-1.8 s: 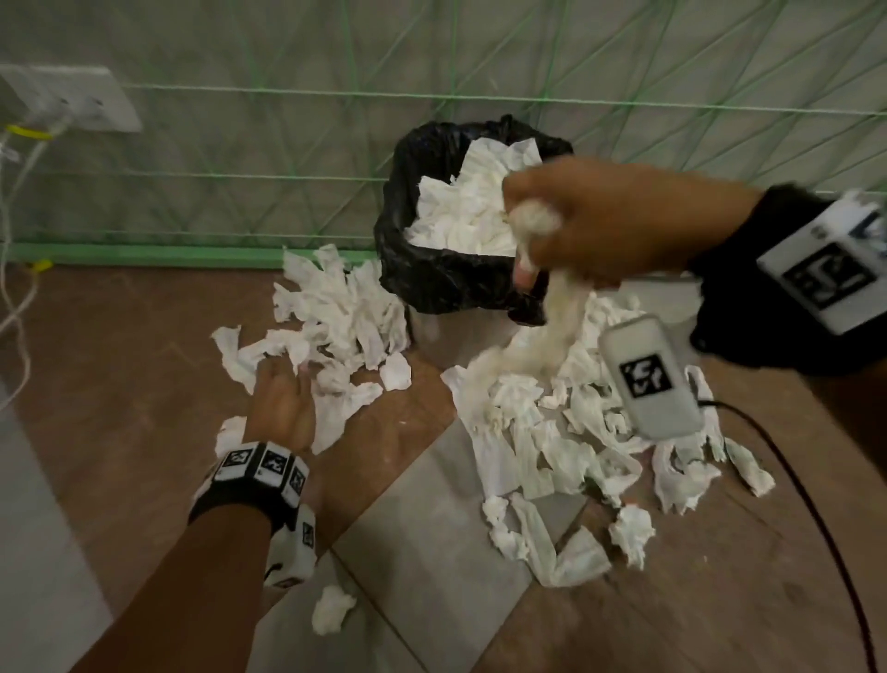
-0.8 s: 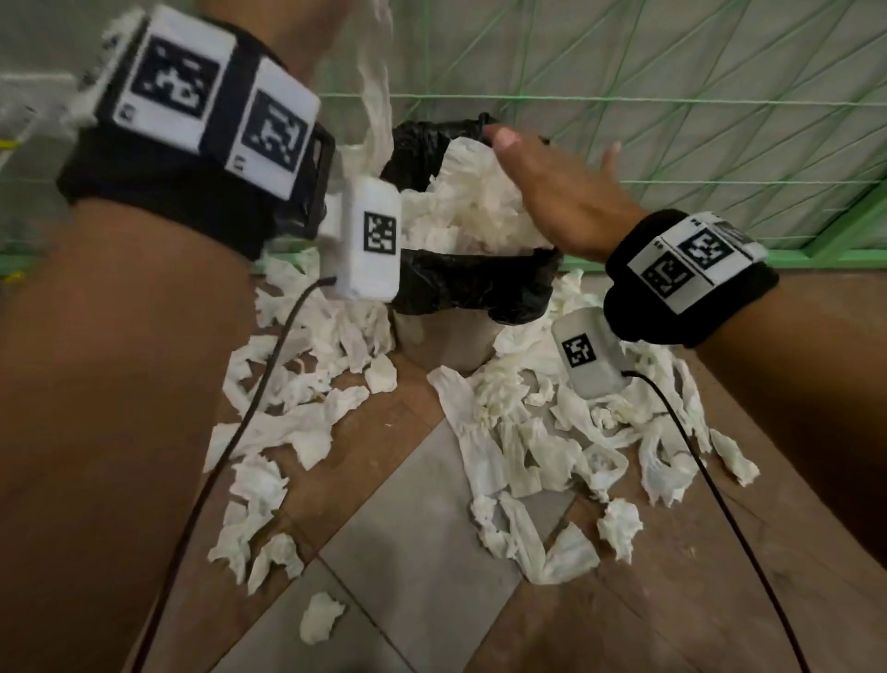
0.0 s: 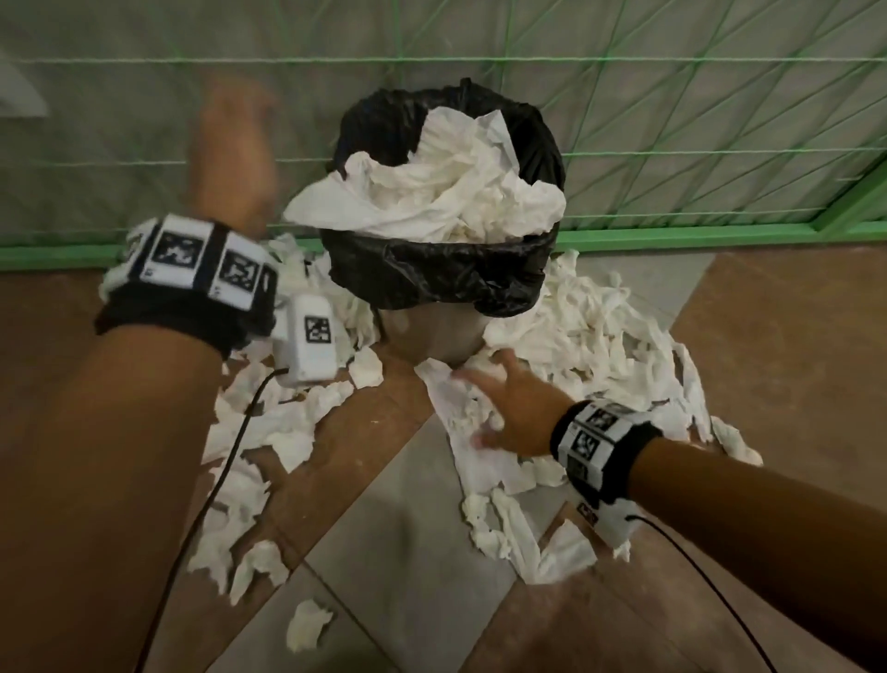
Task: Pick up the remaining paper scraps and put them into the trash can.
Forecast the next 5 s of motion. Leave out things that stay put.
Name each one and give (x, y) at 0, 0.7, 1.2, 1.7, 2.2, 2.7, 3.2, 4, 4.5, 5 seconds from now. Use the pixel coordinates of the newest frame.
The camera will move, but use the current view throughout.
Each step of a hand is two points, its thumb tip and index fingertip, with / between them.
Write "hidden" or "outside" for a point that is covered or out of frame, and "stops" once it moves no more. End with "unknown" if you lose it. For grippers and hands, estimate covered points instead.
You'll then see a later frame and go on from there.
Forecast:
wide white tissue strip: (464, 420) (412, 418) outside hidden hidden hidden hidden hidden hidden hidden
bunch of white tissue scraps: (284, 420) (200, 371) (178, 284) (310, 226) (448, 164) (447, 166) (447, 166) hidden hidden hidden
long twisted white tissue: hidden hidden hidden hidden hidden (528, 338) (516, 346) (568, 326) (534, 233) (487, 104)
small white tissue scrap: hidden hidden hidden hidden hidden hidden hidden hidden (278, 329) (228, 277)
left hand: (261, 128)/(274, 129) (301, 329)/(291, 346) (181, 280)/(163, 259) unknown
right hand: (474, 439)/(460, 374) (451, 355)/(438, 369) outside outside/(517, 21) (497, 205)/(503, 221) (594, 187)/(582, 199) (541, 352)/(554, 358) (545, 302)/(581, 305) unknown

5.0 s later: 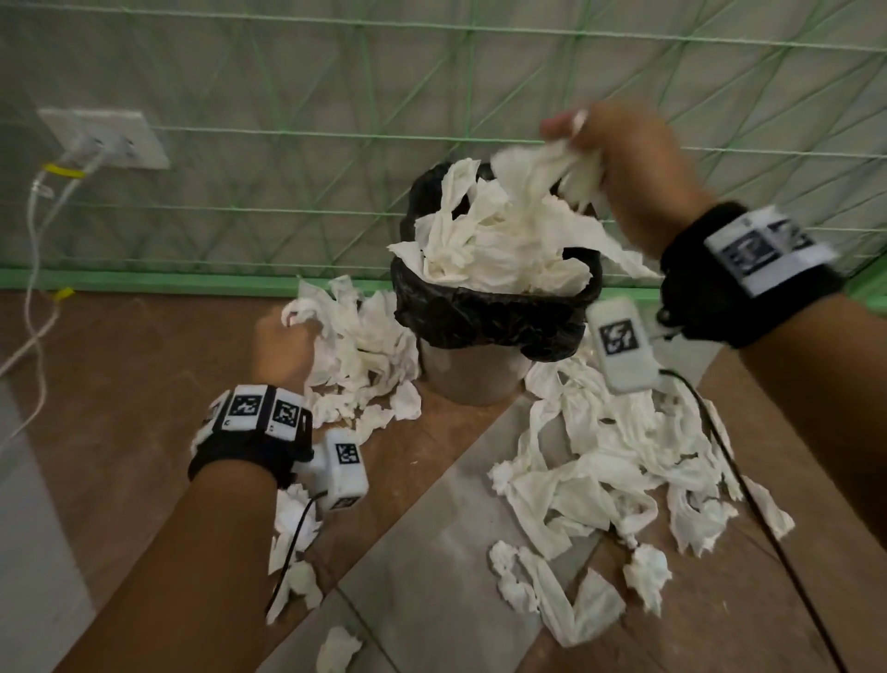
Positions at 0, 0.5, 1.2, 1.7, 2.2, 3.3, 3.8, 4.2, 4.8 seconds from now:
long twisted white tissue: (554, 187) (563, 237) (551, 176) hidden hidden hidden hidden hidden hidden
small white tissue scrap: (302, 309) (498, 162) hidden hidden hidden hidden hidden hidden hidden
small white tissue wad: hidden hidden hidden (301, 372) (312, 375) (339, 212) (489, 258) hidden hidden
crumpled white tissue strip: hidden hidden hidden (603, 394) (603, 398) (513, 220) (596, 230) stops
large white tissue piece: hidden (594, 479) (594, 479) (594, 479) (594, 479) (594, 479) (594, 479) (572, 490) (592, 372)
left hand: (320, 321)/(321, 313) (474, 166)/(487, 174) (376, 181)/(394, 160) (356, 438)/(329, 404) (355, 375)/(349, 388) (355, 220)/(341, 196) (505, 260)/(497, 247) (385, 189)/(392, 193) (416, 456)/(406, 439)
right hand: (566, 137)/(549, 151) (612, 144)/(598, 146) (579, 188)/(571, 170) (656, 284)/(645, 286) (609, 410)/(604, 393) (541, 231)/(525, 231) (663, 284)/(645, 283) (578, 479)/(574, 473) (575, 286)/(571, 325)

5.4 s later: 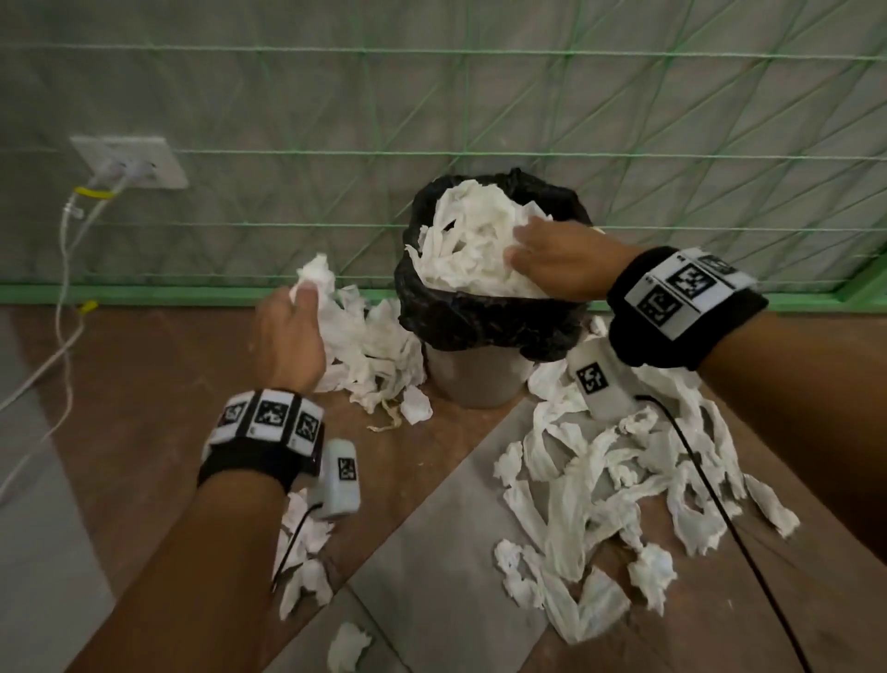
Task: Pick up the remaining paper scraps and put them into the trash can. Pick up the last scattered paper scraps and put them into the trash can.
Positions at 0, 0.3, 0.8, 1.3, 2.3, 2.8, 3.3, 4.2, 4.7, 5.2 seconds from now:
small twisted white tissue: (315, 278) (461, 164) (505, 243) hidden hidden hidden hidden hidden hidden hidden
long white tissue piece: hidden hidden hidden (351, 317) (355, 296) (424, 271) (502, 243) hidden hidden hidden
torn white tissue piece: hidden hidden hidden (559, 393) (559, 394) (660, 283) (595, 90) (510, 226) hidden hidden
large crumpled white tissue: hidden hidden hidden hidden hidden hidden hidden (361, 356) (341, 311) (456, 78)
narrow white tissue strip: hidden hidden hidden hidden hidden (647, 359) (647, 359) (647, 359) (668, 353) (727, 324)
left hand: (310, 278)/(320, 300) (452, 170)/(452, 173) (482, 289)/(488, 270) (345, 246)/(344, 247) (345, 268)/(342, 258) unknown
right hand: (512, 251)/(524, 263) (517, 208)/(516, 219) (592, 246)/(587, 240) (533, 257)/(542, 281) (563, 378)/(572, 380) (672, 210)/(681, 247) (629, 10)/(624, 42) (644, 286)/(637, 294) (689, 372)/(692, 374) (742, 275)/(735, 288)

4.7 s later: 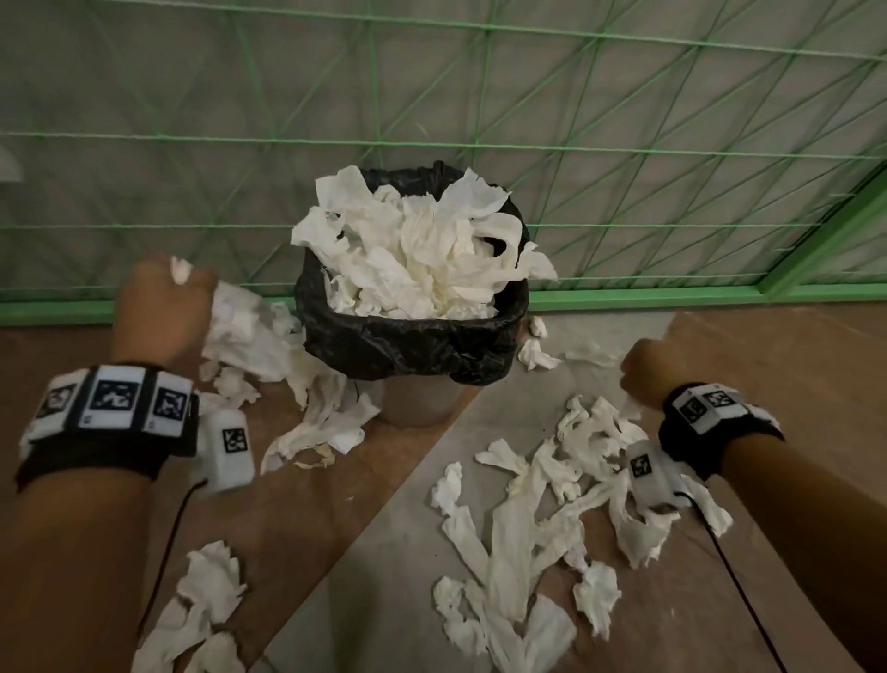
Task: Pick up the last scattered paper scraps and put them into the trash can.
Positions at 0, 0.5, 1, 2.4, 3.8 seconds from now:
large crumpled white tissue: (243, 330) (354, 51) (421, 248) (371, 269) hidden
narrow white tissue strip: (607, 361) (663, 333) (517, 76) (447, 242) hidden
ragged white tissue sheet: (326, 423) (326, 423) (326, 423) (315, 389) (444, 295)
twisted white paper strip: hidden (631, 441) (631, 441) (612, 423) hidden
left hand: (209, 263)/(203, 277) outside/(290, 23) (402, 293)/(414, 299) (323, 415)/(316, 408) (421, 279)/(438, 282)
right hand: (627, 377)/(630, 379) (677, 281)/(670, 295) outside (603, 401)/(604, 402) (645, 282)/(629, 278)

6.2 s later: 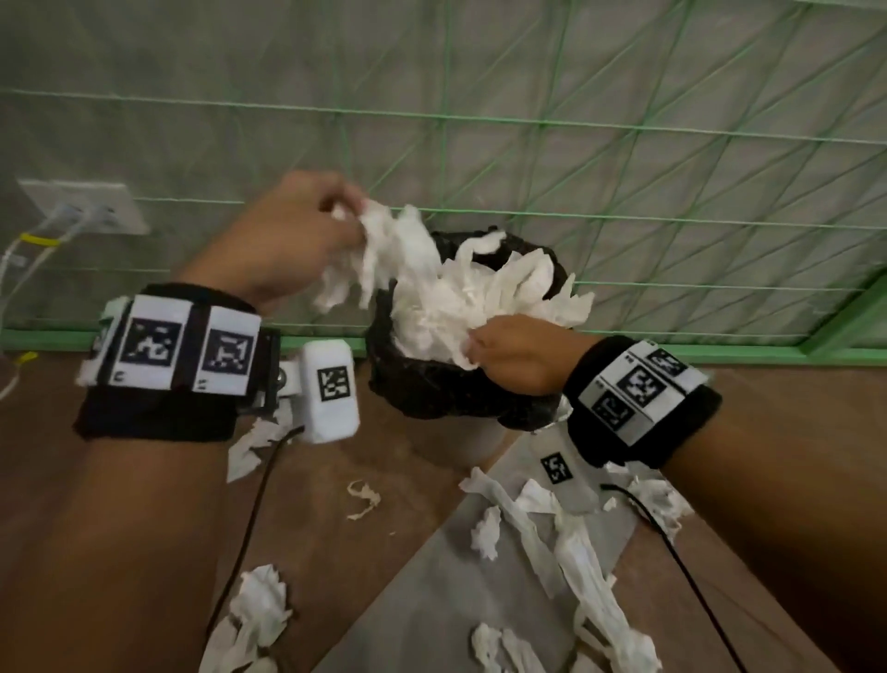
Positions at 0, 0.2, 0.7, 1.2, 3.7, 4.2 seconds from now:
clump of white paper scraps: (377, 253) (441, 339) (480, 322) (493, 326) hidden hidden
left hand: (377, 231)/(383, 226) (434, 317)/(458, 315) (445, 332)/(456, 335) (492, 385)/(461, 363) (497, 295)/(503, 295) (451, 305)/(452, 276)
right hand: (476, 347)/(490, 367) (491, 312)/(473, 321) (625, 315)/(610, 323) (561, 452)/(558, 402) (527, 444)/(516, 427) (559, 464)/(549, 463)

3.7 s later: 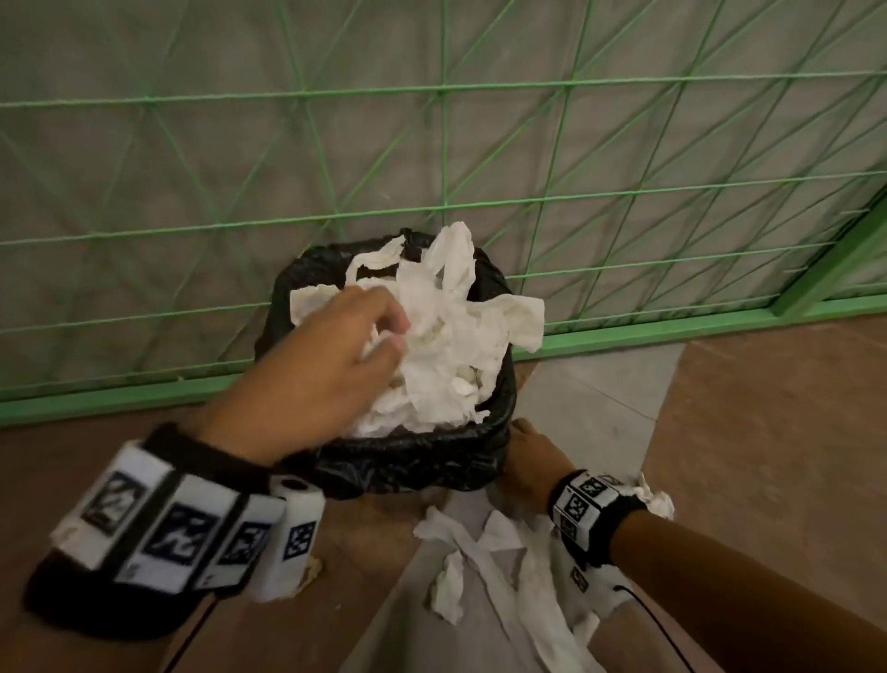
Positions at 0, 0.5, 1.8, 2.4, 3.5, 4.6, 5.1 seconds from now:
long thin white paper strip: (543, 597) (543, 597) (543, 597) (545, 534) (483, 110) (450, 294) (450, 294)
flat white paper strip: (478, 562) (478, 562) (478, 562) (478, 562) (478, 562) (478, 562) (444, 603)
left hand: (404, 335)/(413, 332) (335, 367)/(338, 319) (289, 476)/(254, 435) (309, 478)/(293, 447) (367, 402)/(378, 391) (248, 659)/(198, 629) (347, 595)/(345, 567)
right hand: (485, 472)/(473, 450) (522, 498)/(512, 496) (631, 503)/(648, 466) (540, 552)/(523, 521) (502, 96)/(476, 60) (528, 483)/(547, 449) (449, 669)/(439, 635)

